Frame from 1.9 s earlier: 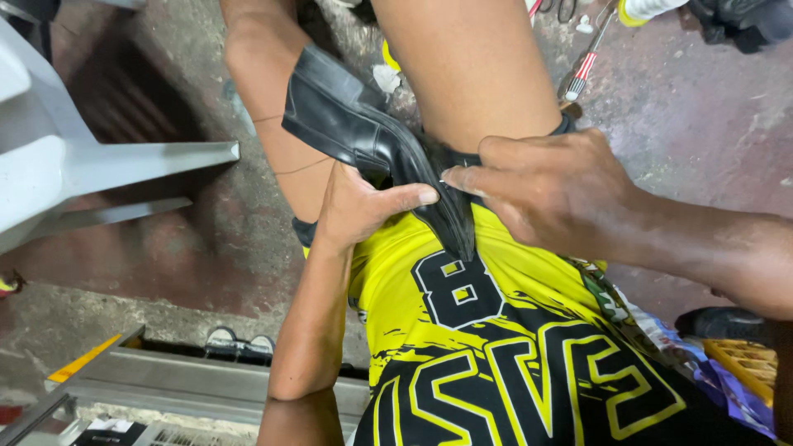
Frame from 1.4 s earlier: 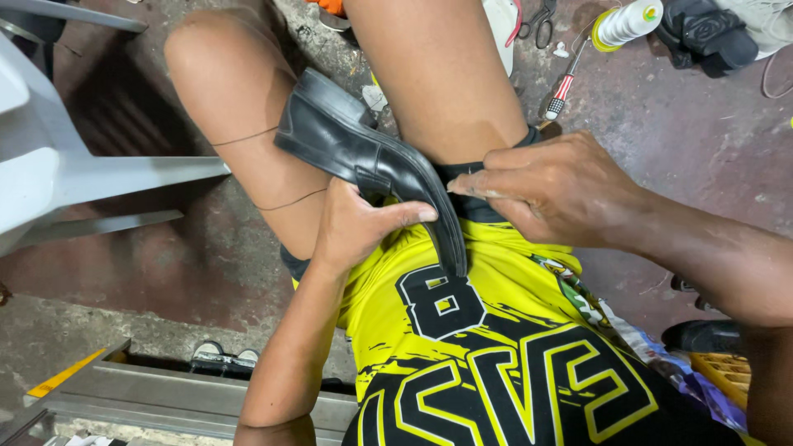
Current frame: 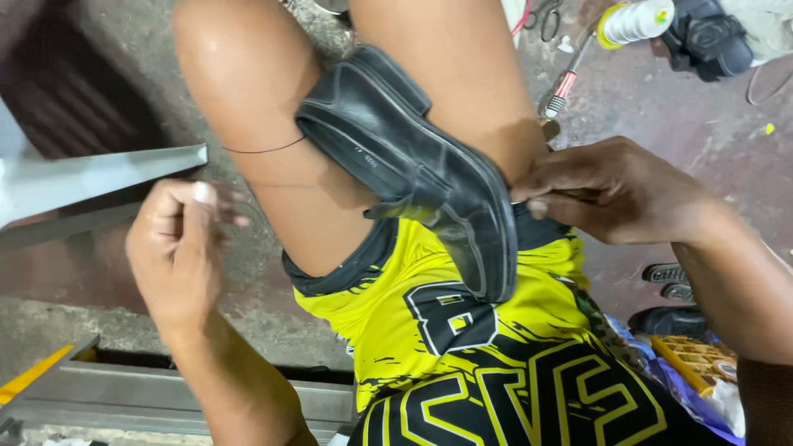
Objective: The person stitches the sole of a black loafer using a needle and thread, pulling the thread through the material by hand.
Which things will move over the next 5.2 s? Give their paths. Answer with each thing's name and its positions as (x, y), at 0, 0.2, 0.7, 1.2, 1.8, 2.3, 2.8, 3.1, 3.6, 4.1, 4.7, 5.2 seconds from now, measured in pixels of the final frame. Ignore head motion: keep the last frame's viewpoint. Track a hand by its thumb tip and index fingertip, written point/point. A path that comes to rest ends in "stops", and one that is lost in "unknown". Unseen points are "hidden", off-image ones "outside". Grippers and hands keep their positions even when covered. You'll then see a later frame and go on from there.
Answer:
black leather loafer: (415, 167) (419, 169) (417, 154) (421, 167) (410, 168) (407, 162) (416, 171) (411, 175) (427, 173) (444, 138) (412, 156) (411, 168)
stitching awl needle with wooden handle: (520, 202) (527, 201) (532, 189) (528, 186) (525, 197) (517, 193) (529, 200) (537, 198) (549, 197) (561, 195) (540, 216) (553, 193)
black thread: (260, 150) (266, 205) (254, 138) (300, 181) (313, 176) (320, 172) (321, 173) (322, 177) (298, 191) (384, 150) (430, 127) (489, 241)
left hand: (204, 177)/(219, 190) (242, 200)/(227, 178) (269, 174)/(289, 188) (412, 184)/(420, 177) (404, 207)/(414, 198) (413, 204)/(423, 198) (419, 205)/(430, 196) (423, 204)/(429, 193) (405, 193)/(411, 186) (570, 201)/(559, 174) (478, 218)/(488, 202) (407, 283)/(412, 263)
right hand: (536, 212)/(515, 196) (553, 208)/(526, 194) (561, 197)/(537, 184) (554, 179)/(530, 182) (573, 218)/(539, 182) (556, 232)/(532, 184) (538, 214)/(555, 193) (528, 223)/(556, 203) (579, 200)/(632, 183) (552, 214)/(599, 191) (509, 219)/(502, 187) (525, 200)/(503, 177)

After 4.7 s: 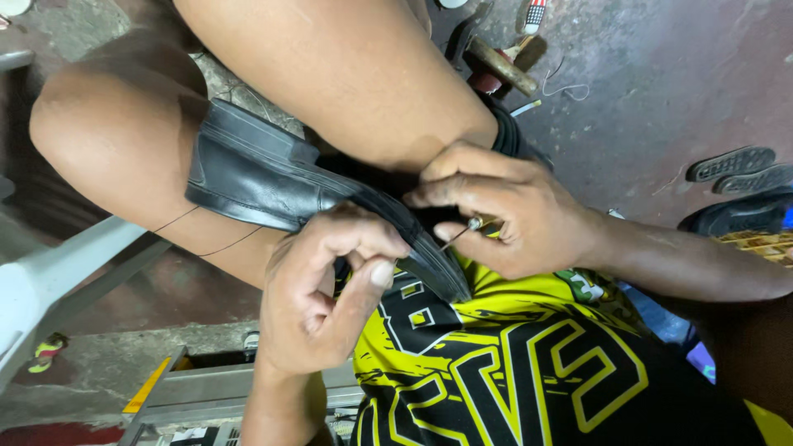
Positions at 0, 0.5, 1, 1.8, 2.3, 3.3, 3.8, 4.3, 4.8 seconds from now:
black leather loafer: (316, 198) (315, 214) (309, 222) (295, 193) (292, 193) (345, 184) (362, 182) (395, 167) (374, 170)
stitching awl needle with wooden handle: (475, 224) (478, 200) (453, 207) hidden hidden (488, 203) (511, 184) (528, 175) (514, 183)
black thread: (229, 245) (341, 328) (328, 348) (211, 245) (211, 239) (189, 199) (214, 211) (199, 208) (269, 258)
left hand: (386, 259)/(388, 244) (322, 345)/(321, 327) (293, 374)/(304, 366) (454, 297)/(397, 174) (456, 278)/(386, 145) (282, 249)/(275, 257) (316, 242)/(297, 214) (286, 244)/(257, 230) (217, 274)/(248, 278)
right hand: (444, 232)/(424, 203) (451, 213)/(419, 195) (427, 252)/(408, 179) (433, 241)/(428, 218) (551, 163)/(541, 130) (454, 252)/(437, 165) (488, 226)/(471, 144) (504, 219)/(490, 140) (486, 233)/(474, 151)

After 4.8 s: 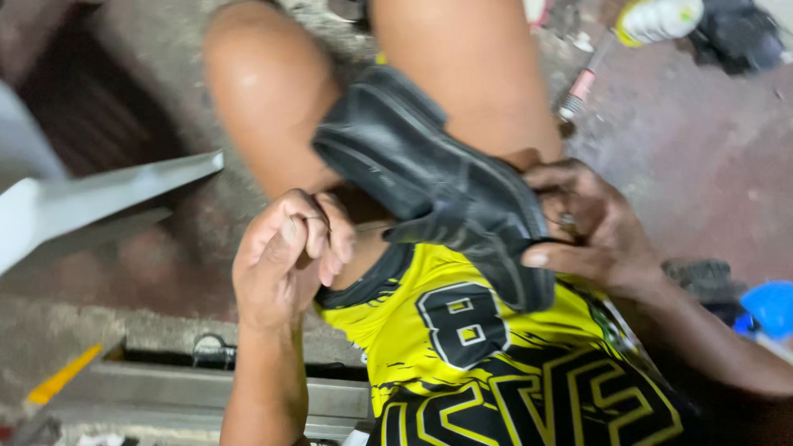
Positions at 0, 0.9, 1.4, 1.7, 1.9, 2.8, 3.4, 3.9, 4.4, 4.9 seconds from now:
black leather loafer: (440, 183) (419, 198) (444, 204) (465, 158) (469, 162) (432, 204) (460, 203) (412, 229) (385, 242) (393, 227)
stitching awl needle with wooden handle: (567, 221) (541, 231) (555, 222) (560, 216) (565, 210) (589, 178) (550, 169) (592, 185) (449, 283) (422, 305)
black thread: (365, 227) (277, 206) (278, 197) (322, 185) (348, 178) (334, 169) (340, 179) (548, 204) (546, 199) (529, 185)
left hand: (321, 227)/(334, 242) (212, 200)/(208, 203) (415, 228)/(388, 222) (450, 188)/(442, 193) (463, 201)/(451, 186) (408, 230)/(410, 221) (435, 230)/(427, 218) (433, 288)/(420, 226) (347, 303)/(341, 174) (378, 304)/(359, 181)
right hand: (532, 260)/(535, 188) (506, 268)/(505, 197) (518, 259)/(521, 193) unknown

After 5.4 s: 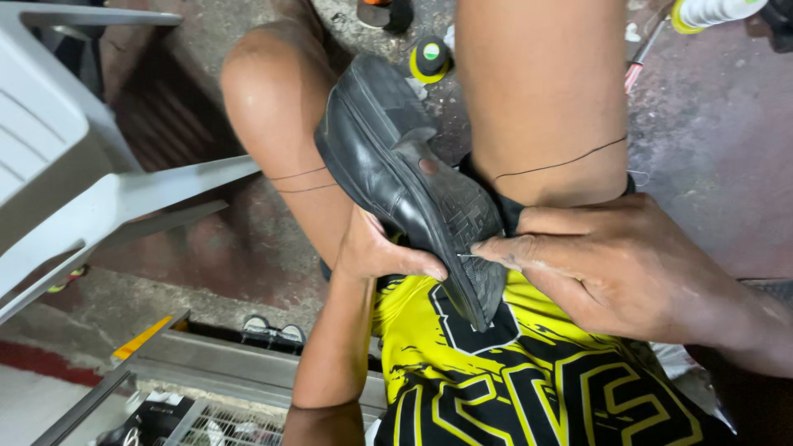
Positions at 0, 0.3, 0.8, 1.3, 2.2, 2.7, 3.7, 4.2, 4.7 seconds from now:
black leather loafer: (415, 186) (419, 179) (415, 172) (421, 170) (445, 172) (471, 173) (429, 177) (429, 173) (435, 171)
stitching awl needle with wooden handle: (471, 256) (486, 248) (496, 231) (516, 213) (553, 206) (572, 202) (529, 194) (524, 194) (537, 198)
black thread: (558, 162) (558, 162) (558, 162) (558, 162) (329, 147) (303, 171) (334, 166) (331, 173) (331, 175)
left hand: (440, 277)/(427, 178) (460, 261)/(449, 214) (474, 245)/(462, 210) (482, 244)/(468, 209) (311, 172)/(316, 188) (383, 215)/(373, 192) (427, 196)/(433, 186) (427, 201)/(440, 187) (418, 205)/(439, 189)
right hand: (528, 272)/(488, 249) (533, 264)/(501, 242) (558, 268)/(511, 223) (586, 267)/(526, 211) (558, 209)/(554, 199) (597, 212)/(574, 193) (556, 198)/(535, 188) (556, 220)/(533, 190) (569, 211)/(552, 194)

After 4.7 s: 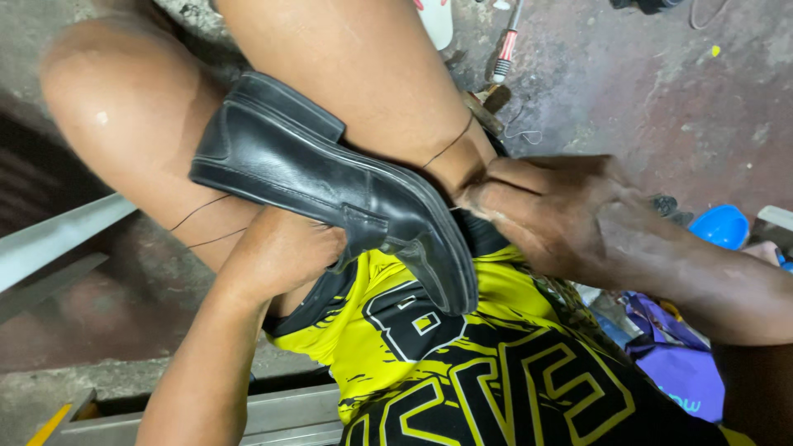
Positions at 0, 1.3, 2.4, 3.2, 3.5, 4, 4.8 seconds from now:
black leather loafer: (344, 190) (361, 195) (335, 196) (335, 182) (335, 189) (359, 202) (357, 198)
stitching awl needle with wooden handle: (456, 207) (535, 181) (544, 231) (497, 234) (482, 235) (497, 222) (475, 228)
black thread: (213, 239) (488, 185) (561, 236) (491, 256) (518, 249) (506, 206) (241, 247)
left hand: (334, 232)/(354, 210) (308, 233)/(306, 229) (433, 251)/(460, 185) (489, 268)/(469, 130) (487, 260)/(476, 133) (300, 263)/(291, 268) (207, 252)/(143, 292)
right hand: (490, 214)/(469, 201) (514, 210)/(562, 181) (541, 230)/(528, 242) (588, 119)/(579, 116) (493, 219)/(475, 180) (472, 266)/(454, 174) (432, 270)/(419, 181)

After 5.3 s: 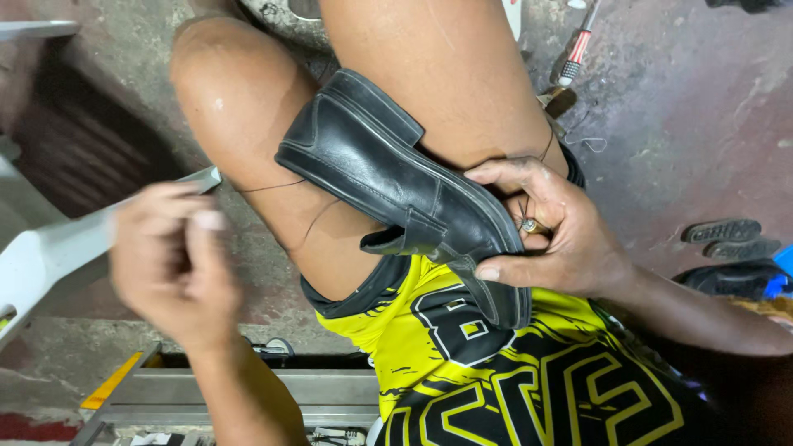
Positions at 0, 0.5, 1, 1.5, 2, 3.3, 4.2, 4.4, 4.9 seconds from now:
black leather loafer: (411, 196) (412, 200) (404, 198) (404, 203) (414, 215) (379, 240) (375, 231) (381, 229) (386, 233)
stitching awl needle with wooden handle: (530, 225) (558, 227) (524, 210) (606, 162) (568, 158) (568, 168) (442, 324) (447, 313) (465, 281)
black thread: (310, 223) (529, 182) (543, 144) (553, 186) (539, 134) (526, 211) (529, 170) stops
left hand: (224, 207)/(231, 206) (392, 232)/(390, 222) (388, 228)/(391, 223) (376, 228)/(391, 211) (392, 232)/(374, 241) (398, 318)/(367, 216) (381, 321)/(356, 209) (396, 320)/(375, 211) (441, 305)/(418, 257)
right hand: (486, 270)/(475, 176) (523, 286)/(518, 161) (502, 274)/(493, 196) (601, 160)/(578, 167) (566, 177)/(556, 191) (569, 172)/(541, 165) (488, 324)/(449, 311) (502, 324)/(460, 306) (521, 314)/(486, 277)

